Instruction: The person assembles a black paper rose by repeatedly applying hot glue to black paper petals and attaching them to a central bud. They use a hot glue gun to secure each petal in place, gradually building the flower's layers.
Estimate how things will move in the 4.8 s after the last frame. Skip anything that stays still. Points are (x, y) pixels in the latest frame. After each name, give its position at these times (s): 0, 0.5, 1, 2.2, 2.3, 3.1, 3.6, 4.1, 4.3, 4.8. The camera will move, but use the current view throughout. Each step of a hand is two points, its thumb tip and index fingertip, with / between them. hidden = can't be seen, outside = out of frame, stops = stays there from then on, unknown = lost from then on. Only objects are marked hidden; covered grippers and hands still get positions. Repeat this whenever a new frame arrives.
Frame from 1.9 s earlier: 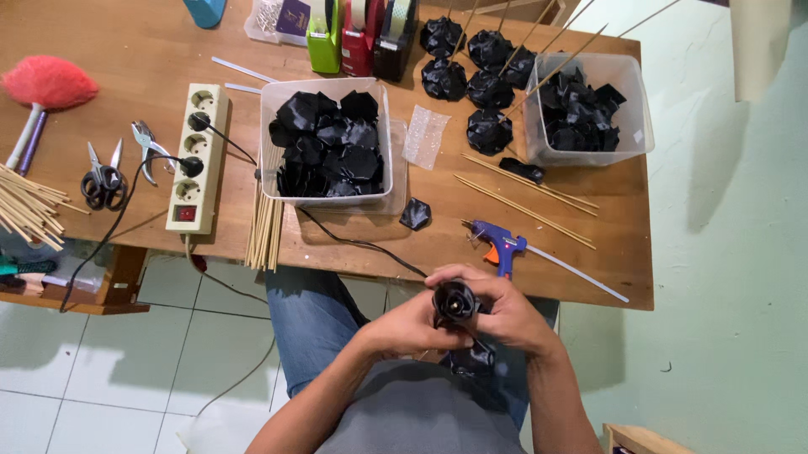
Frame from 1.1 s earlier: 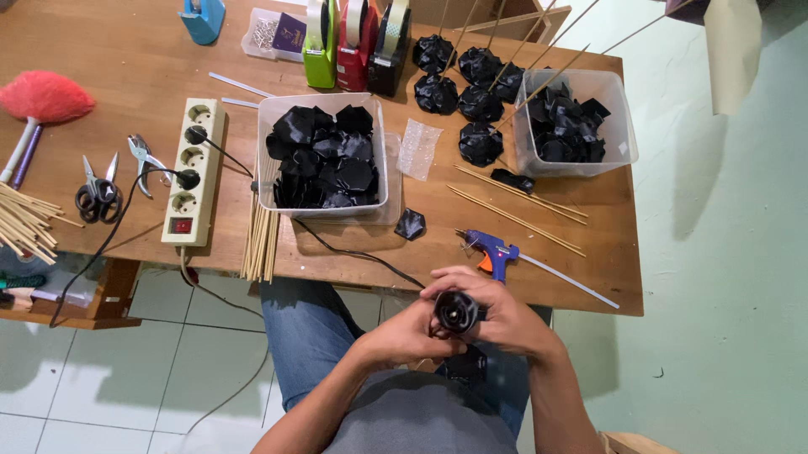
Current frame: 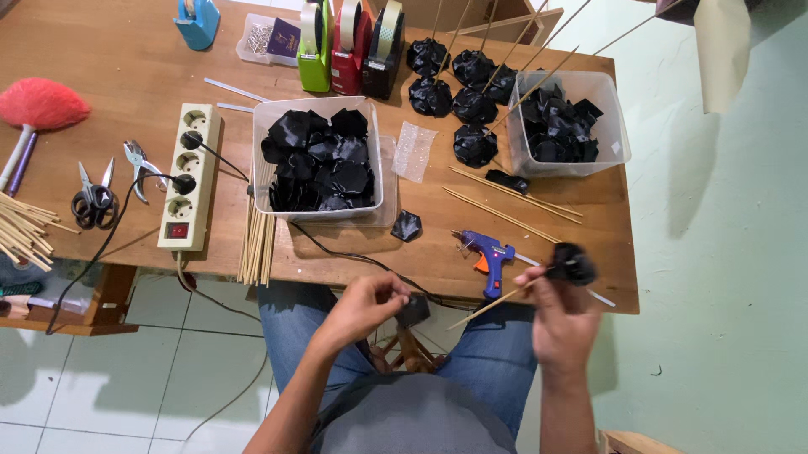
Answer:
black rose on a wooden stick: (572, 265) (472, 311) (464, 315) (444, 308) (444, 309) (450, 304) (445, 305) (442, 309) (442, 316) (440, 316)
black petal: (413, 309) (428, 287) (440, 292) hidden hidden hidden hidden hidden hidden hidden
left hand: (404, 304)/(406, 299) (413, 276)/(413, 285) (428, 285)/(425, 293) (418, 319)/(453, 272) (420, 325)/(457, 272) (443, 317)/(437, 307) (439, 308)/(431, 309) (441, 329)/(435, 280) (439, 336)/(448, 280) (401, 301)/(452, 279)
right hand: (537, 279)/(536, 273) (456, 315)/(452, 303) (454, 320)/(453, 317) (443, 318)/(440, 309) (441, 319)/(436, 307) (441, 321)/(440, 324) (441, 321)/(435, 322) (440, 323)/(439, 327) (438, 328)/(436, 320) (438, 326)/(431, 311)

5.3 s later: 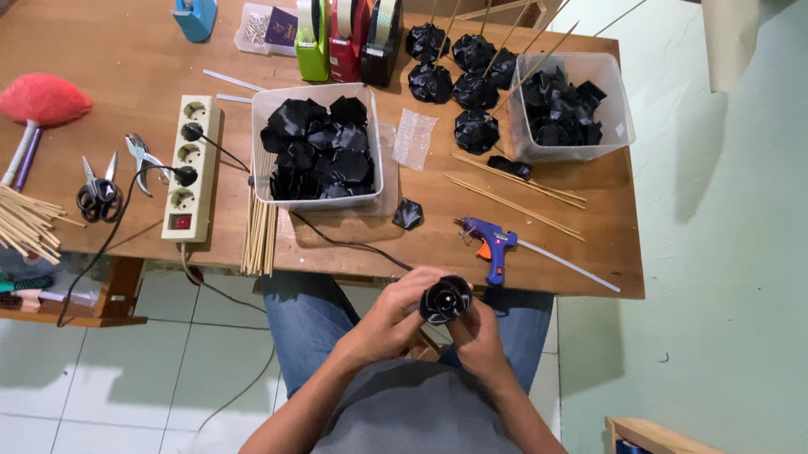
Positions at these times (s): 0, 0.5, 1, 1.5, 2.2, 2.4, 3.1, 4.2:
black rose on a wooden stick: (446, 300) (449, 311) (438, 305) (444, 316) (437, 314) (428, 330) (357, 260) (405, 248)
black petal: (408, 214) (408, 214) (408, 214) (408, 214) (408, 214) (408, 214) (400, 215) (436, 266)
left hand: (437, 300)/(464, 291) (440, 306)/(473, 309) (435, 312)/(446, 317) (446, 318)/(451, 316) (422, 316)/(433, 324) (423, 330)/(418, 341) (376, 271)/(380, 290) (423, 269)/(411, 281)
right hand: (442, 310)/(437, 308) (445, 322)/(434, 307) (433, 318)/(425, 314) (439, 330)/(435, 329) (423, 336)/(415, 342) (418, 333)/(405, 343) (412, 245)/(409, 214) (489, 261)/(504, 253)

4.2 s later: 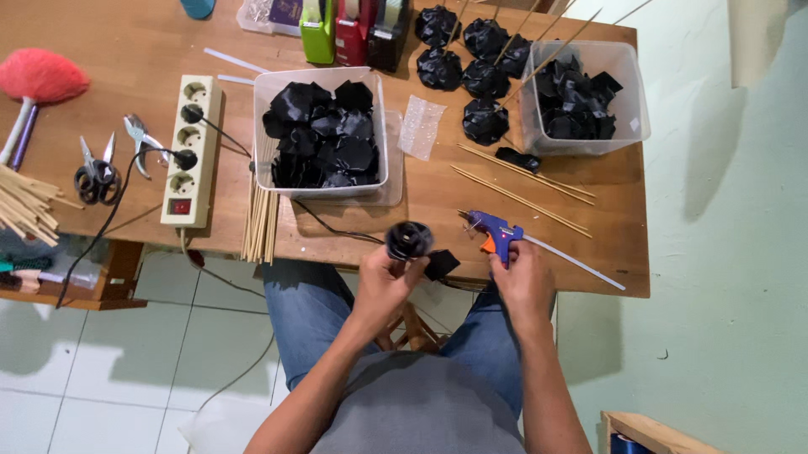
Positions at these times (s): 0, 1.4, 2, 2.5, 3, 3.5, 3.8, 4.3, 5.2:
black rose on a wooden stick: (408, 241) (389, 231) (392, 238) (422, 264) (451, 304) (521, 281) (645, 238) (476, 298) (446, 298)
blue hot glue gun: (497, 232) (477, 287) (492, 278) (495, 266) (487, 233) stops
black petal: (441, 264) (427, 251) (426, 255) (436, 276) (466, 337) (478, 354) (439, 327) (431, 272) (435, 286)
left hand: (426, 263)/(413, 275) (401, 252)/(401, 256) (406, 252)/(389, 273) (430, 266)/(415, 279) (456, 331)/(444, 327) (469, 341)/(465, 342) (433, 314)/(434, 312) (413, 268)/(416, 265) (420, 280)/(435, 274)
right hand: (492, 256)/(508, 248) (464, 285)/(474, 301) (486, 281)/(503, 302) (481, 270)/(490, 292) (486, 271)/(475, 253) (484, 297)/(478, 292) (602, 251)/(597, 243) (451, 298)/(456, 293) (443, 300)/(441, 297)

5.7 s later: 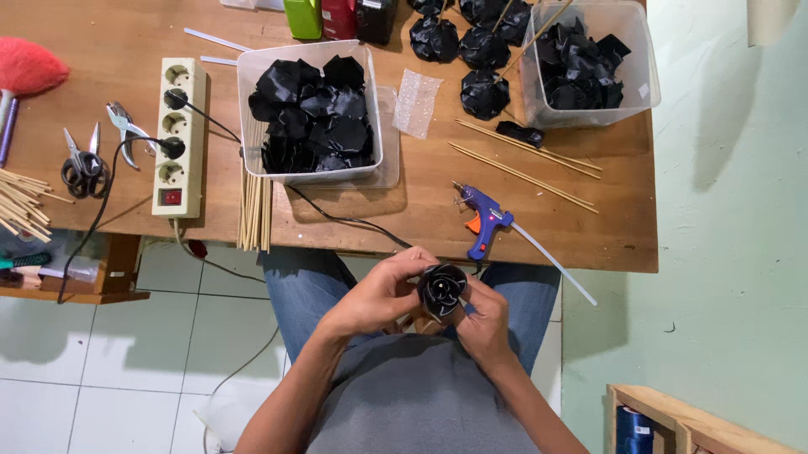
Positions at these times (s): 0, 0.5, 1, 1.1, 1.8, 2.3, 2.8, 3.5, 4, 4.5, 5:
black rose on a wooden stick: (442, 289) (442, 286) (436, 278) (436, 278) (421, 293) (447, 276) (444, 281) (452, 293) (379, 241) (346, 249) (352, 252)
left hand: (432, 292)/(451, 281) (422, 282)/(444, 273) (420, 288)/(425, 266) (421, 288)/(425, 262) (432, 282)/(434, 285) (422, 285)/(450, 273) (449, 290)/(451, 280) (441, 296)/(460, 285) (391, 254)/(403, 273) (361, 267)/(370, 282) (367, 268)/(377, 272)
right hand: (436, 293)/(436, 286) (439, 287)/(436, 284) (442, 283)/(437, 284) (445, 283)/(436, 281) (433, 295)/(429, 298) (445, 290)/(441, 291) (443, 295)/(441, 299) (447, 293)/(442, 292) (430, 231)/(424, 226) (327, 162)/(311, 112) (333, 109)/(324, 115)

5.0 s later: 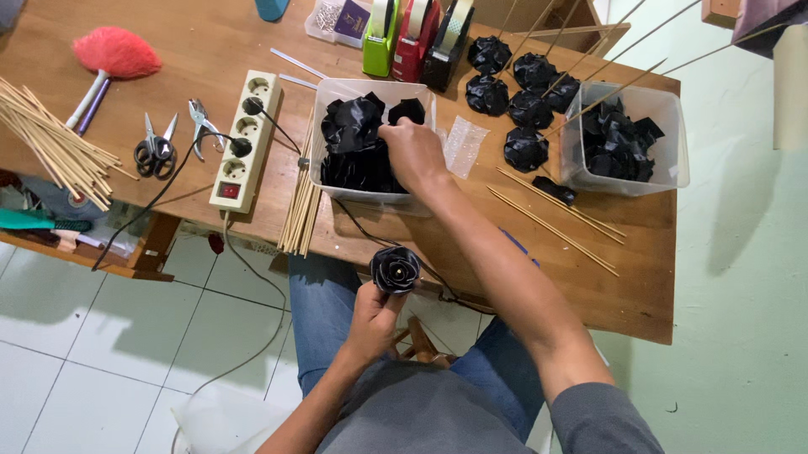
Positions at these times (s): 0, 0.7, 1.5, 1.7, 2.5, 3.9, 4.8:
black rose on a wooden stick: (395, 270) (412, 274) (423, 274) (423, 273) (425, 277) (440, 252) (434, 237)
blue hot glue gun: (519, 246) (519, 246) (519, 246) (519, 246) (519, 246) (520, 257) (516, 304)
bunch of black petals: (401, 136) (482, 145) (494, 192) (502, 192) (509, 192) stops
black petal: hidden hidden hidden hidden (532, 219) (471, 277) (469, 269)
left hand: (407, 287)/(415, 293) (421, 292)/(433, 290) (435, 293)/(449, 290) (434, 292)/(448, 289) (450, 301)/(453, 296) (451, 279)/(448, 274) (459, 264)/(460, 255)
right hand: (395, 140)/(385, 144) (489, 151)/(490, 128) (514, 210)/(503, 179) (524, 215)/(517, 173) (534, 221)/(540, 216) (503, 280)/(523, 289) (496, 310)/(496, 319)

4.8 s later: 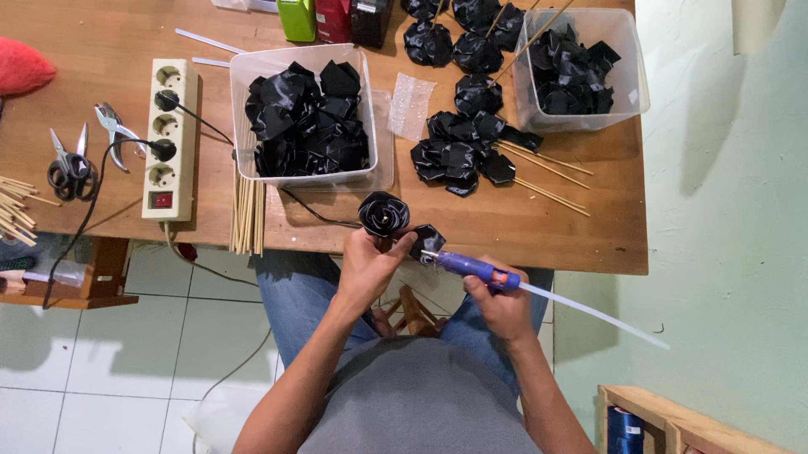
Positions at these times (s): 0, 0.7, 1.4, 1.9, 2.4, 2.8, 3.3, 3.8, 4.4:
black rose on a wooden stick: (384, 214) (382, 216) (404, 233) (430, 275) (476, 287) (620, 244) (484, 299) (464, 291) (458, 291)
blue hot glue gun: (480, 270) (481, 276) (495, 262) (482, 232) stops
black petal: (427, 242) (424, 242) (436, 260) (454, 320) (473, 352) (431, 285) (443, 267) (446, 275) hidden
left hand: (415, 238)/(415, 229) (410, 241)/(412, 232) (424, 252)/(400, 268) (451, 301)/(440, 294) (471, 339)/(453, 340) (424, 281)/(428, 276) (428, 256)/(431, 262) (442, 268)/(437, 278) (425, 283)/(447, 244)
right hand: (462, 278)/(464, 287) (462, 279)/(479, 297) (478, 260)/(491, 284) (494, 251)/(501, 246) (447, 309)/(432, 275) (571, 253)/(562, 243) (477, 299)/(472, 293) (462, 296)/(462, 293) (459, 297)/(461, 298)

